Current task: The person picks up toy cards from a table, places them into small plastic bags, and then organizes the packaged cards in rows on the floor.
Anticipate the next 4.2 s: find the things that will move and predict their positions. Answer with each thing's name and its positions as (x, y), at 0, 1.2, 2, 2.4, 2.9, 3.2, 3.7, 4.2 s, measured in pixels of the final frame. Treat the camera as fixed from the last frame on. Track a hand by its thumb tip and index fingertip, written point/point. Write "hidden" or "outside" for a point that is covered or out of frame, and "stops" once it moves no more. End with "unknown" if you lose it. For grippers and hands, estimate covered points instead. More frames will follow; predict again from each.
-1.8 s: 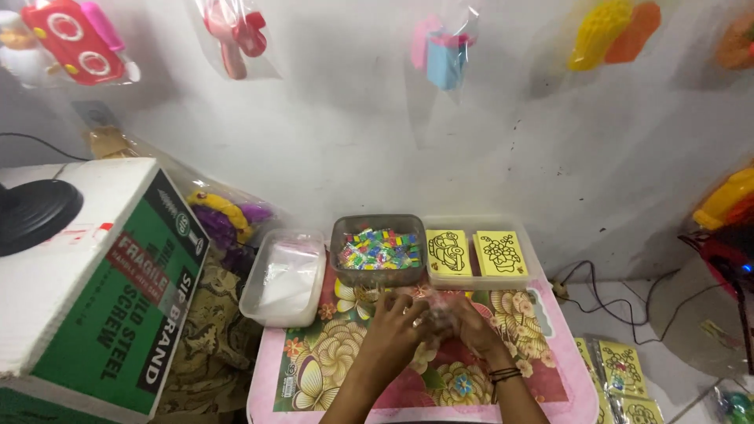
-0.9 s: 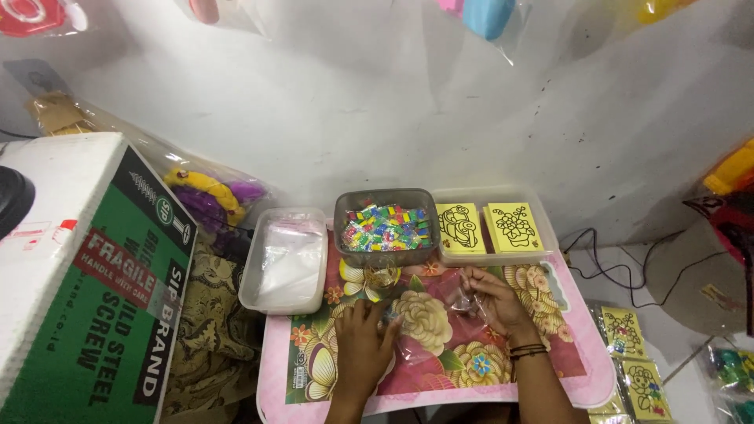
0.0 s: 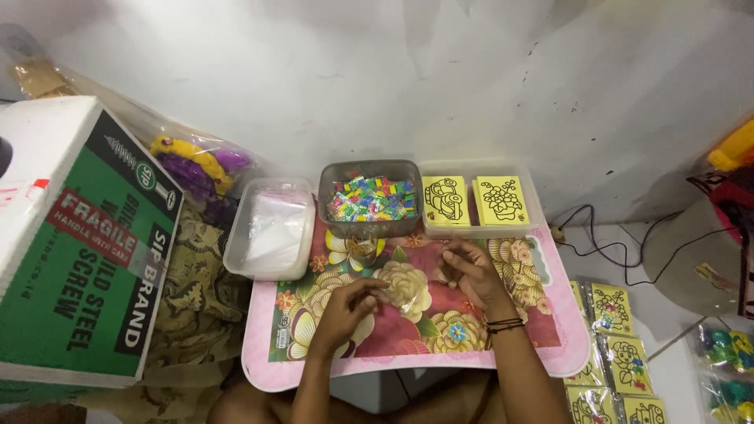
clear plastic bag: (412, 283) (406, 276) (407, 281) (406, 274) (393, 277) stops
left hand: (379, 301)/(389, 288) (374, 282)/(379, 286) (373, 285)/(382, 288) (367, 284)/(378, 288) (350, 280)/(367, 284) stops
right hand: (449, 257)/(447, 250) (451, 261)/(443, 260) (443, 266)/(424, 276) (480, 242)/(465, 280) (482, 221)/(487, 231) (448, 218)/(469, 220) (449, 215)/(471, 207) (462, 204)/(474, 213)

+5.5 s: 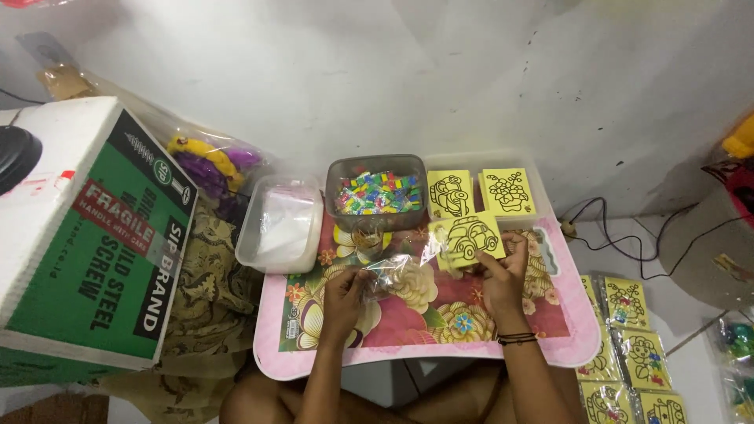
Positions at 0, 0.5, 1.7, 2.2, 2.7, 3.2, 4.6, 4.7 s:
clear plastic bag: (398, 269) (400, 264) (413, 268) (418, 268) (418, 267) (416, 267) (410, 281) (410, 281)
yellow card with car drawing: (467, 239) (473, 235) (453, 250) (447, 254) (428, 263) (419, 266) (401, 283) (401, 284)
left hand: (365, 269)/(378, 281) (366, 269)/(377, 281) (381, 279)/(389, 283) (387, 288)/(394, 280) (389, 284)/(388, 275) (389, 285)/(387, 279) (388, 286)/(376, 297) (387, 286)/(373, 298)
right hand: (477, 251)/(502, 235) (481, 250)/(509, 225) (471, 254)/(481, 226) (457, 259)/(475, 236) (453, 260)/(459, 255) (452, 261)/(452, 255) (439, 279)/(432, 273) (442, 279)/(434, 273)

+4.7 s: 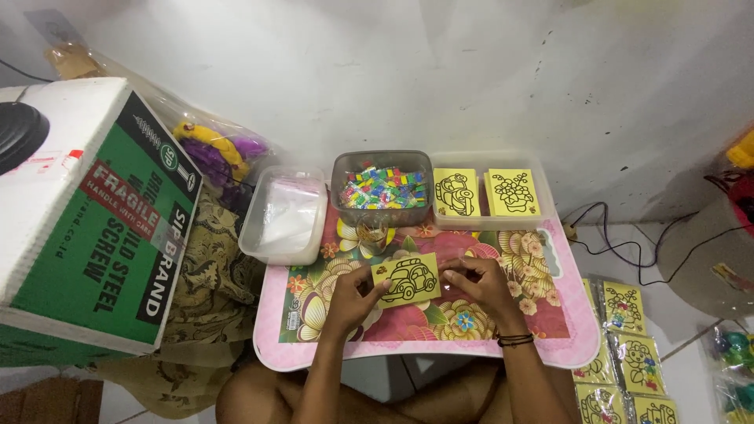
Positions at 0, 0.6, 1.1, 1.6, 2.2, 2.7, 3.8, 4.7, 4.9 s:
clear plastic bag: (415, 278) (411, 281) (412, 277) (413, 273) (415, 271) (413, 273) (398, 279) (403, 270) (406, 271)
yellow card with car drawing: (406, 280) (399, 282) (401, 278) (400, 274) (399, 273) (400, 275) (392, 279) (391, 273) (394, 273)
multicolored strip of packets: hidden hidden hidden hidden hidden hidden hidden (446, 214) (446, 235)
left hand: (391, 282)/(377, 294) (391, 283)/(382, 291) (390, 275)/(382, 288) (388, 273)/(383, 284) (387, 271)/(382, 284) (388, 271)/(384, 283) (377, 279)/(380, 279) (377, 273)/(379, 272) (380, 273)/(380, 274)
right hand: (447, 277)/(439, 271) (441, 284)/(432, 277) (448, 271)/(443, 269) (457, 265)/(457, 268) (461, 259)/(462, 258) (490, 220)/(490, 219) (358, 202)/(367, 205) (462, 218)/(463, 206) (460, 238)/(462, 230)

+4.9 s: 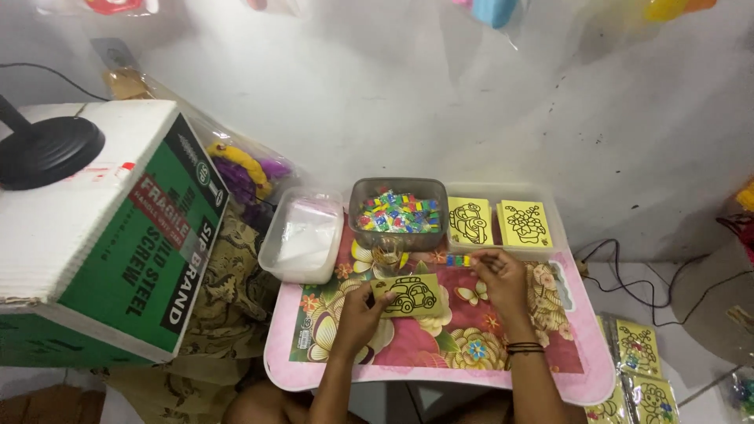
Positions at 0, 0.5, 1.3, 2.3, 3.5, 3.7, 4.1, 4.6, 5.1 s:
multicolored strip of packets: (458, 260) (464, 274) (453, 273) (462, 274) (437, 275) (431, 286) (428, 286) (416, 283) (411, 289)
left hand: (394, 295)/(394, 296) (391, 292)/(390, 296) (388, 291)/(393, 295) (392, 288)/(393, 285) (402, 295)/(400, 299) (402, 295)/(399, 299) (403, 305)/(400, 294) (411, 301)/(399, 314) (411, 303)/(404, 304)
right hand: (472, 264)/(474, 256) (478, 271)/(478, 259) (465, 268)/(457, 264) (463, 272)/(476, 255) (453, 277)/(465, 249) (455, 274)/(466, 250) (453, 277)/(462, 253) (454, 282)/(456, 251) (454, 288)/(448, 250)

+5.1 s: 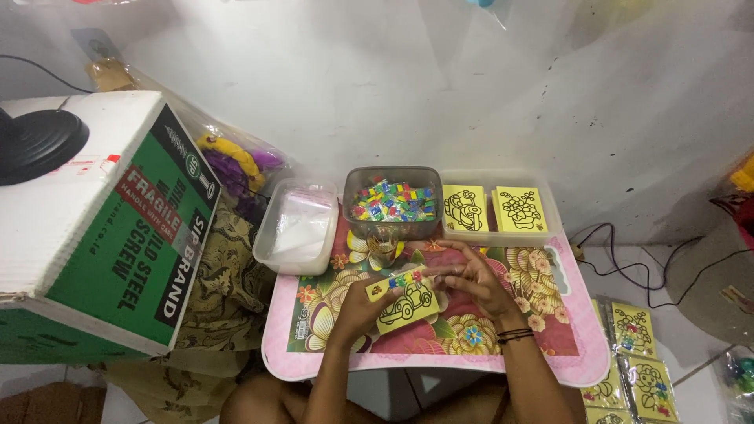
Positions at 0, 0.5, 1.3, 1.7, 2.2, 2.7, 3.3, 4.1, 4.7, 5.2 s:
clear plastic bag: (413, 294) (412, 297) (415, 311) (419, 314) (420, 308) (427, 305) (421, 299) (422, 298) (416, 297) (413, 307)
yellow card with car drawing: (403, 300) (403, 302) (407, 312) (408, 317) (410, 309) (416, 307) (412, 301) (412, 301) (403, 299) (403, 308)
multicolored strip of packets: (404, 280) (397, 285) (401, 294) (400, 298) (401, 292) (404, 289) (401, 286) (399, 286) (383, 284) (384, 290)
left hand: (404, 295)/(397, 296) (403, 298)/(393, 299) (406, 309)/(398, 309) (408, 313)/(398, 314) (406, 307)/(399, 312) (405, 306)/(399, 312) (403, 295)/(395, 308) (402, 296)/(396, 310) (390, 289)/(392, 297) (386, 300)/(388, 299)
right hand: (447, 279)/(441, 241) (447, 287)/(433, 242) (431, 297)/(425, 262) (423, 299)/(421, 296) (424, 296)/(421, 292) (422, 291)/(425, 290) (425, 297)/(425, 286) (426, 283)/(429, 284) (461, 248)/(458, 242) (412, 251)/(384, 244)

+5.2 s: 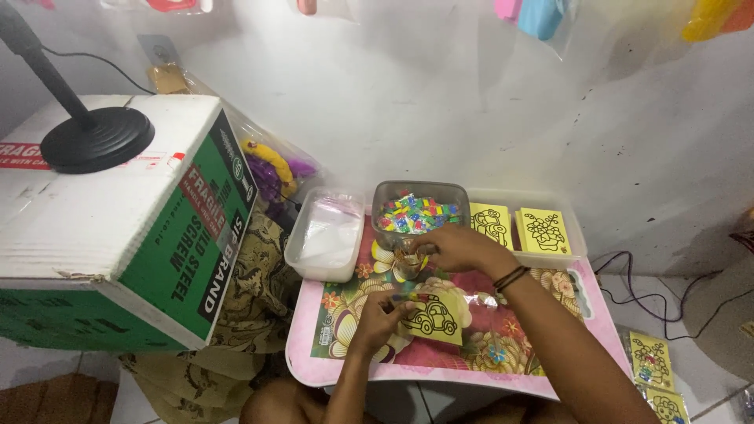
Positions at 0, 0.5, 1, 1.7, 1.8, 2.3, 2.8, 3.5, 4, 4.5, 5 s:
clear plastic bag: (441, 316) (440, 313) (441, 310) (442, 301) (440, 300) (441, 293) (438, 292) (438, 294) (436, 295) stops
yellow card with car drawing: (431, 316) (430, 313) (431, 311) (430, 303) (428, 302) (428, 297) (425, 296) (427, 296) (424, 296) (421, 293) (417, 294)
multicolored strip of packets: (412, 297) (412, 295) (413, 293) (412, 288) (410, 286) (409, 283) (407, 282) (410, 281) (408, 281) (402, 278) (400, 281)
small wooden stick: hidden hidden hidden (474, 235) (508, 248) (519, 276) (513, 279) (505, 283) (488, 266) (482, 283) (491, 283)
left hand: (415, 307)/(416, 306) (414, 304)/(410, 313) (416, 302)/(411, 311) (416, 295)/(415, 307) (417, 294)/(413, 305) (414, 290)/(411, 303) (412, 292)/(410, 299) (414, 290)/(413, 303) (411, 287)/(410, 300) (405, 285)/(406, 297) (403, 288)/(404, 295)
right hand: (443, 261)/(414, 252) (426, 269)/(403, 257) (428, 264)/(422, 263) (478, 244)/(474, 238) (494, 255)/(493, 250) (510, 280)/(512, 283) (516, 281)/(515, 280) (499, 287)/(503, 288) (483, 277)/(494, 251) (483, 280)/(485, 277) (491, 285)/(500, 281)

